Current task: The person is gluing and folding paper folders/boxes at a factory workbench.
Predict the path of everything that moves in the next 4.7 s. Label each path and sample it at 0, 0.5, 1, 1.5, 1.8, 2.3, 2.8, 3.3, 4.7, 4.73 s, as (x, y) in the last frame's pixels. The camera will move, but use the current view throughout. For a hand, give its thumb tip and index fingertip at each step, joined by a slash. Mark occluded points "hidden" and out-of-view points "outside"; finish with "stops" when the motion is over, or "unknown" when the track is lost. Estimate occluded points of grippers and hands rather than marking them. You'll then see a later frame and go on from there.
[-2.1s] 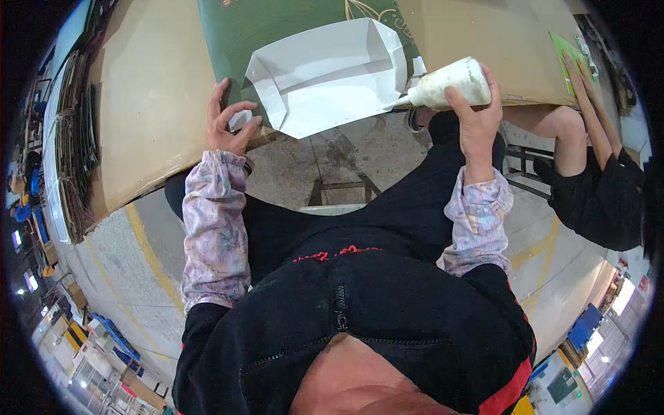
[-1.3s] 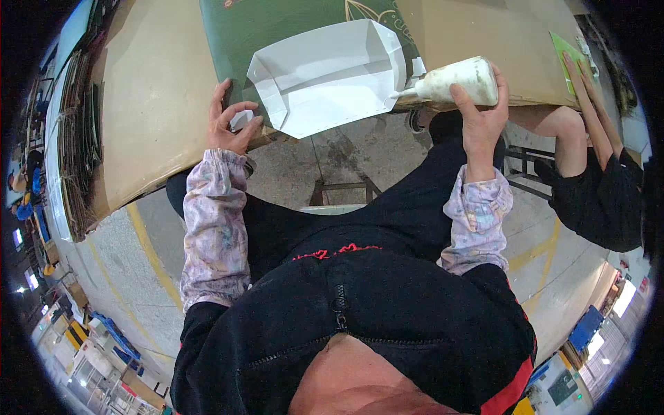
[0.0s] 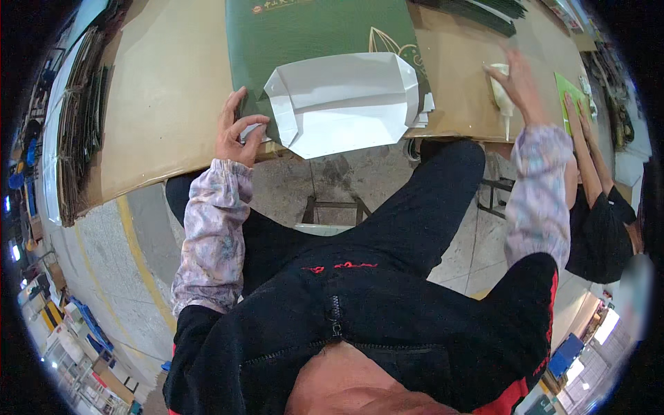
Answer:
green paper bag with gold print: (330, 54) (331, 47) (343, 55) (346, 55) (344, 48) (338, 46) (339, 46) (335, 48) (355, 30) (356, 24)
left hand: (263, 128)/(265, 119) (260, 116)/(256, 96) (273, 114)/(276, 95) (291, 150)/(290, 90) (294, 148)/(301, 94) (298, 135)/(299, 96) (289, 135)/(294, 103) (286, 133)/(290, 94) (348, 138)/(345, 88) (352, 138)/(346, 86)
right hand: (488, 75)/(502, 47) (423, 82)/(418, 69) (434, 85)/(428, 78) (431, 125)/(416, 80) (426, 123)/(415, 77) (421, 123)/(414, 73) (422, 119)/(414, 75) (420, 103)/(413, 76) (411, 82)/(410, 60) (400, 83)/(394, 55)

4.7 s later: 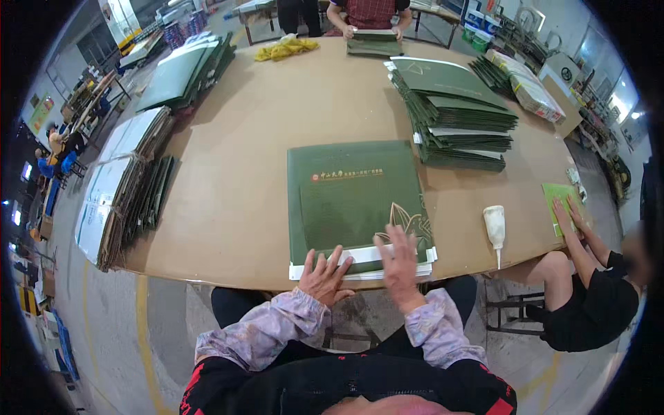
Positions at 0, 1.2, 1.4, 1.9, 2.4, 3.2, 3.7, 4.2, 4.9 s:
green paper bag with gold print: (359, 217) (369, 223) (368, 233) (373, 229) (347, 228) (354, 221) (350, 221) (349, 221) (361, 217)
left hand: (351, 293)/(350, 260) (333, 269)/(335, 255) (330, 273)/(332, 259) (333, 269)/(335, 255) (333, 278)/(333, 264) stops
right hand: (383, 257)/(380, 239) (411, 238)/(435, 218) (403, 251)/(430, 226) (403, 243)/(426, 226) stops

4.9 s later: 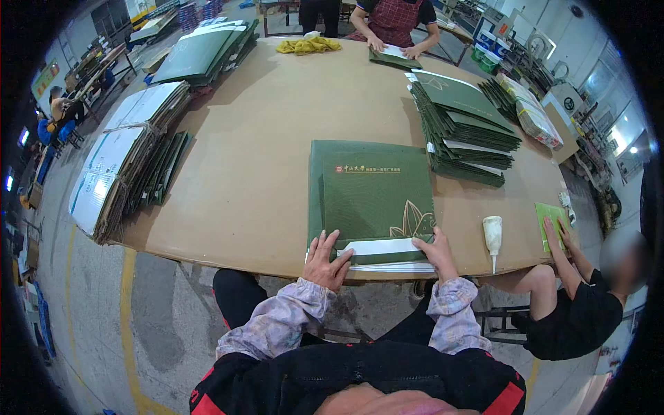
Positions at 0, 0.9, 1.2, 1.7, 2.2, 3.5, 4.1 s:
green paper bag with gold print: (377, 210) (279, 199) (236, 192) (171, 186) (176, 153) (193, 173) (193, 173)
green paper bag with gold print: (368, 153) (368, 153) (368, 153) (368, 153) (368, 153) (354, 214) (416, 218)
right hand: (413, 241)/(427, 230) (351, 205)/(361, 190) (305, 190)/(314, 179) (220, 183)/(228, 180) (179, 176)/(186, 174) (342, 163)/(354, 153) (379, 139)/(395, 138)

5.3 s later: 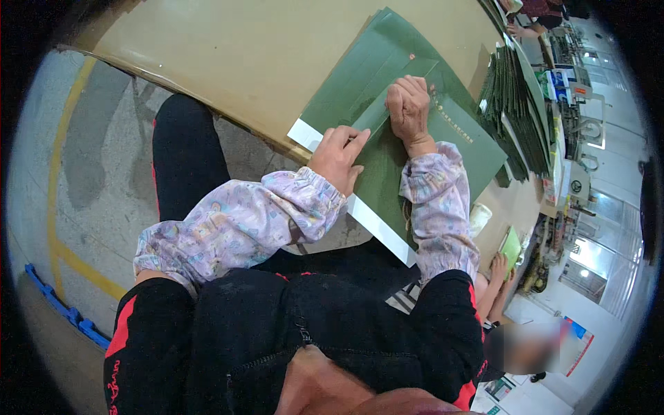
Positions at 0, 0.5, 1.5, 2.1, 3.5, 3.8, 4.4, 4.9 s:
green paper bag with gold print: (399, 166) (408, 130) (474, 201) (477, 196) (472, 150) (450, 170) (455, 150) (411, 124)
left hand: (353, 169)/(366, 132) (338, 169)/(353, 132) (327, 179)/(333, 127) (327, 168)/(336, 110) (340, 155)/(347, 104) (335, 149)/(345, 102) (344, 155)/(343, 102) (357, 161)/(354, 108)
right hand: (388, 87)/(392, 98) (383, 53)/(392, 48) (458, 150)/(462, 152) (417, 192)/(434, 186) (451, 102)/(447, 102) (439, 106)/(436, 105) (451, 97)/(449, 100) (456, 110)/(454, 109)

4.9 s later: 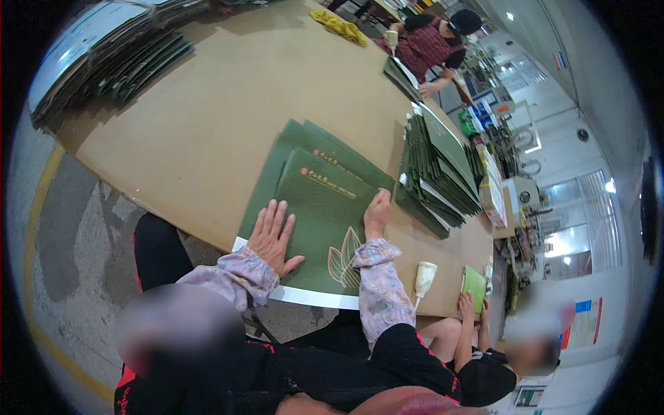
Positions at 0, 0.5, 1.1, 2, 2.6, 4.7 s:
left hand: (301, 258)/(290, 216) (294, 255)/(285, 213) (285, 248)/(283, 209) (308, 204)/(299, 166) (316, 204)/(306, 166) unknown
right hand: (379, 191)/(378, 191) (372, 189)/(381, 175) (368, 183)/(377, 171) (367, 184)/(376, 173) (327, 292)/(346, 267) (295, 202)/(312, 180)

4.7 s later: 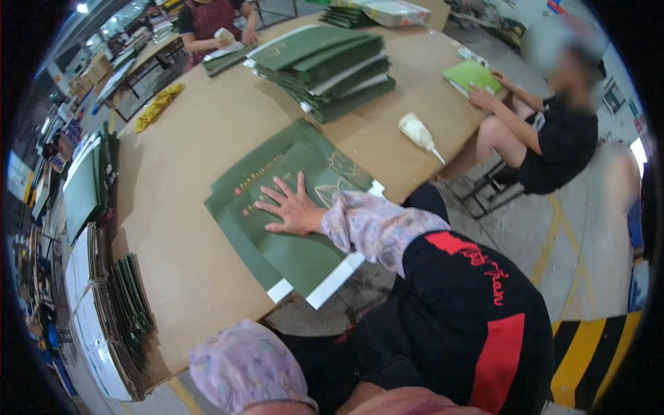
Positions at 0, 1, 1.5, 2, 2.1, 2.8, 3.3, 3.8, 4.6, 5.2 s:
right hand: (266, 231)/(256, 205) (263, 234)/(253, 209) (260, 231)/(250, 207) (267, 228)/(257, 203) (260, 232)/(249, 207) (281, 224)/(262, 203) unknown

